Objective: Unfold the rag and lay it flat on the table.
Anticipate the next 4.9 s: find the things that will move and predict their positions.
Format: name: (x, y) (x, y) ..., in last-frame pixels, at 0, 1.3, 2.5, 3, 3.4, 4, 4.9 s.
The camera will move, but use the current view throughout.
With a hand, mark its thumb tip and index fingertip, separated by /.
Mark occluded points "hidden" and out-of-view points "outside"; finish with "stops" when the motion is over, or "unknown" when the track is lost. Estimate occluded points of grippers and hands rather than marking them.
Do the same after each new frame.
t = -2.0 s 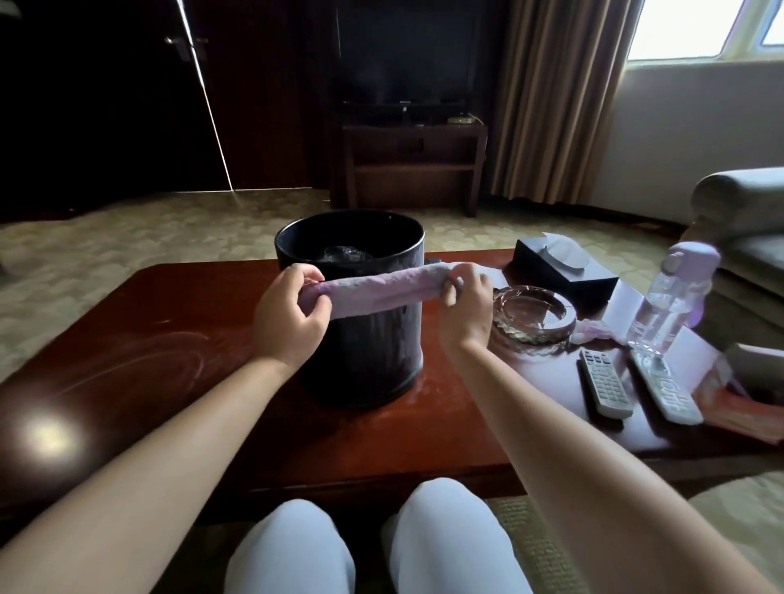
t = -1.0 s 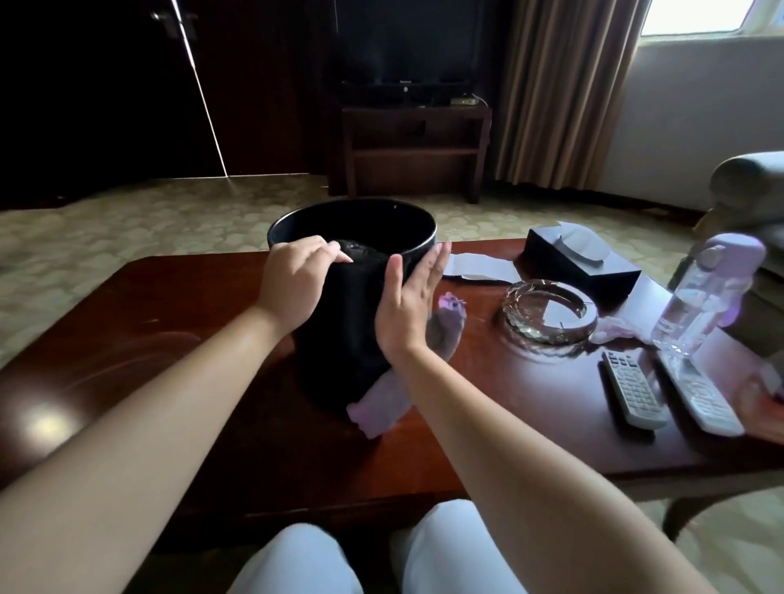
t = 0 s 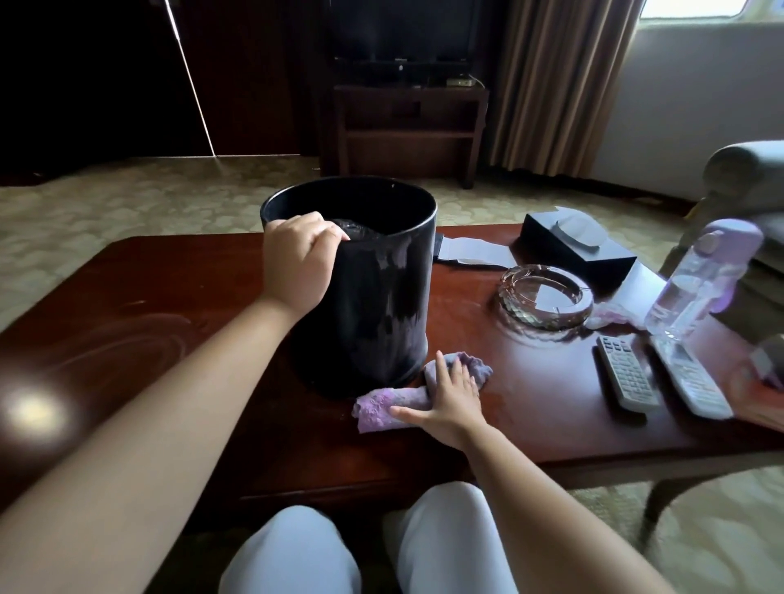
purple rag: (414, 399) (371, 272) (395, 332) (399, 338) (392, 295) (400, 353) (400, 389)
black waste bin: (360, 291) (347, 307) (362, 291) stops
left hand: (329, 223)/(345, 246) (336, 221)/(347, 246) (350, 227)/(313, 254) (338, 237)/(314, 256) (336, 239)/(313, 254) (339, 240)/(317, 255) (368, 221)/(359, 257)
right hand: (390, 405)/(443, 348) (373, 284)/(418, 252) (415, 318)/(444, 282) (449, 267)/(424, 274) (448, 226)/(454, 212) (445, 262)/(430, 263) (438, 326)/(423, 329)

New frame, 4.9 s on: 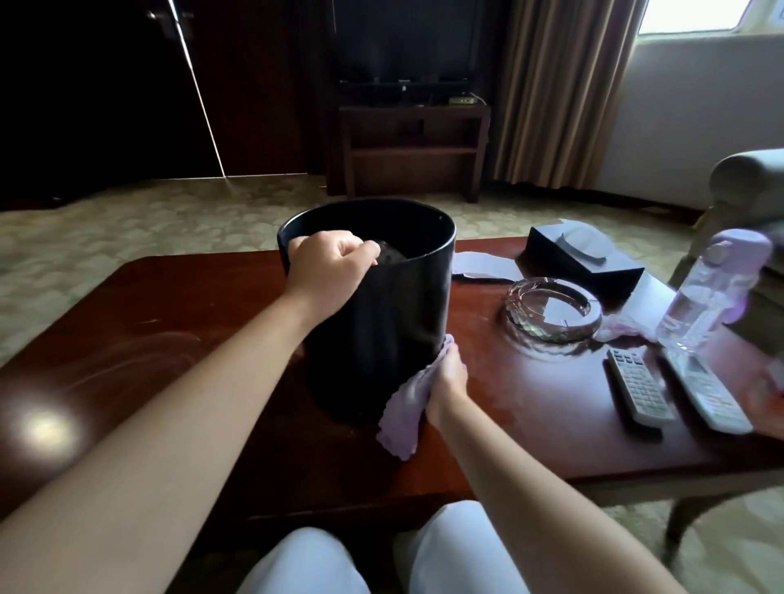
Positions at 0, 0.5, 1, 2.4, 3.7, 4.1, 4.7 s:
purple rag: (408, 407) (418, 376) (398, 418) (439, 359) (439, 332) (398, 444) (418, 418)
black waste bin: (371, 310) (382, 312) (380, 312) (371, 312) (360, 311) (383, 324) (374, 309)
left hand: (374, 239)/(366, 275) (365, 251)/(337, 274) (361, 253)/(333, 275) (343, 257)/(318, 276) (342, 258)/(310, 274) (388, 244)/(383, 282) (350, 238)/(341, 274)
right hand: (446, 341)/(431, 344) (457, 288)/(452, 281) (434, 357)/(423, 351) (450, 248)/(438, 241) (415, 292)/(453, 265) (445, 356)/(435, 358) unknown

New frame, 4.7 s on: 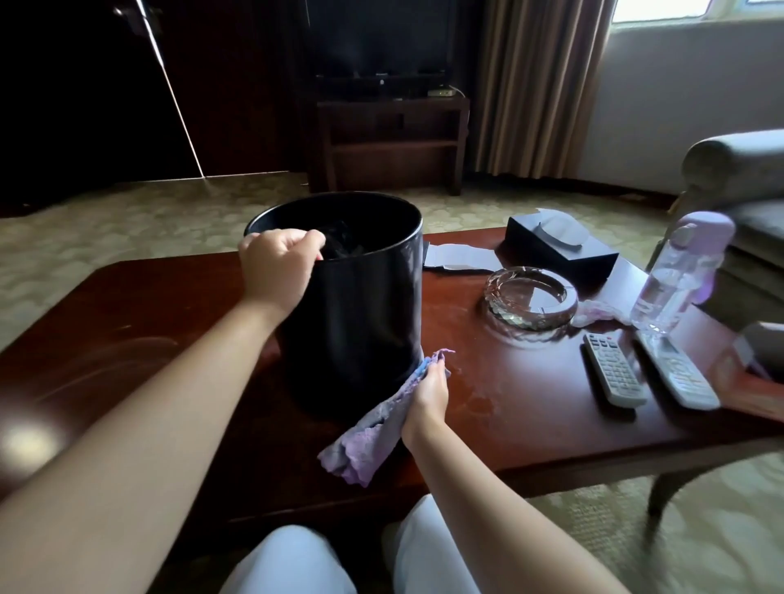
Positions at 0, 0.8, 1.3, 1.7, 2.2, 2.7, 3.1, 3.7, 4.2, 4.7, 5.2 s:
purple rag: (397, 411) (424, 373) (430, 384) (375, 396) (439, 367) (448, 359) (412, 368) (411, 372) (447, 302) (437, 323) (433, 353)
left hand: (316, 232)/(309, 269) (310, 248)/(287, 273) (287, 248)/(268, 267) (363, 228)/(362, 258) (319, 253)/(331, 267) (321, 240)/(321, 278) (302, 245)/(323, 264) (333, 242)/(315, 274) (367, 238)/(357, 275) (312, 243)/(293, 275) (316, 253)/(300, 268)

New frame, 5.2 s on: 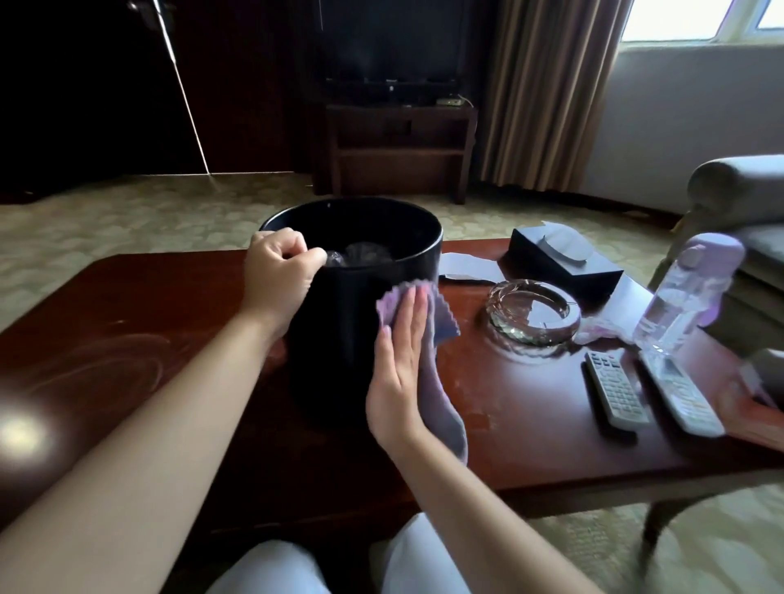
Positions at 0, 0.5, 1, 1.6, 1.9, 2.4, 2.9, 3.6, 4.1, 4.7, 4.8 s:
purple rag: (432, 367) (412, 401) (470, 289) (401, 321) (406, 343) (389, 383) (417, 367) (403, 399) (388, 307) (393, 351) (407, 373)
black waste bin: (352, 312) (360, 313) (358, 312) (348, 318) (348, 316) (350, 312) (345, 314) stops
left hand: (315, 258)/(298, 273) (326, 248)/(324, 262) (362, 254)/(357, 282) (349, 258)/(345, 282) (350, 257)/(347, 282) (348, 257)/(346, 285) (304, 257)/(300, 290) (315, 252)/(305, 292) (340, 250)/(348, 286) (343, 244)/(358, 270) (334, 252)/(357, 274)
right hand: (388, 325)/(419, 285) (422, 367)/(409, 373) (429, 275)/(433, 238) (418, 284)/(417, 250) (398, 300)/(422, 261) (431, 296)/(418, 315) (432, 270)/(420, 267) (418, 299)/(393, 334) (412, 236)/(418, 214) (422, 265)/(400, 276) (414, 284)/(403, 292)

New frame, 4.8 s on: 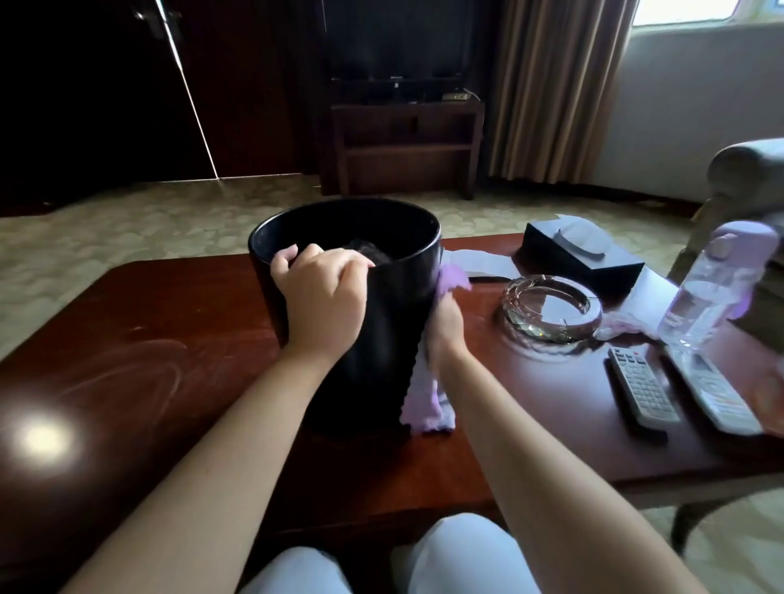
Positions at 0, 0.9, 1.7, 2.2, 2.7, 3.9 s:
purple rag: (425, 374) (431, 415) (420, 427) (365, 434) (305, 441) (400, 363)
black waste bin: (358, 315) (353, 317) (359, 316) (279, 313) (251, 314) (245, 312)
left hand: (351, 253)/(374, 275) (397, 234)/(377, 288) (397, 265)/(380, 269) (301, 259)/(287, 260) (259, 266)/(249, 256) (347, 332)/(354, 335)
right hand: (430, 283)/(419, 292) (431, 355)/(404, 374) (408, 382)/(405, 388) unknown

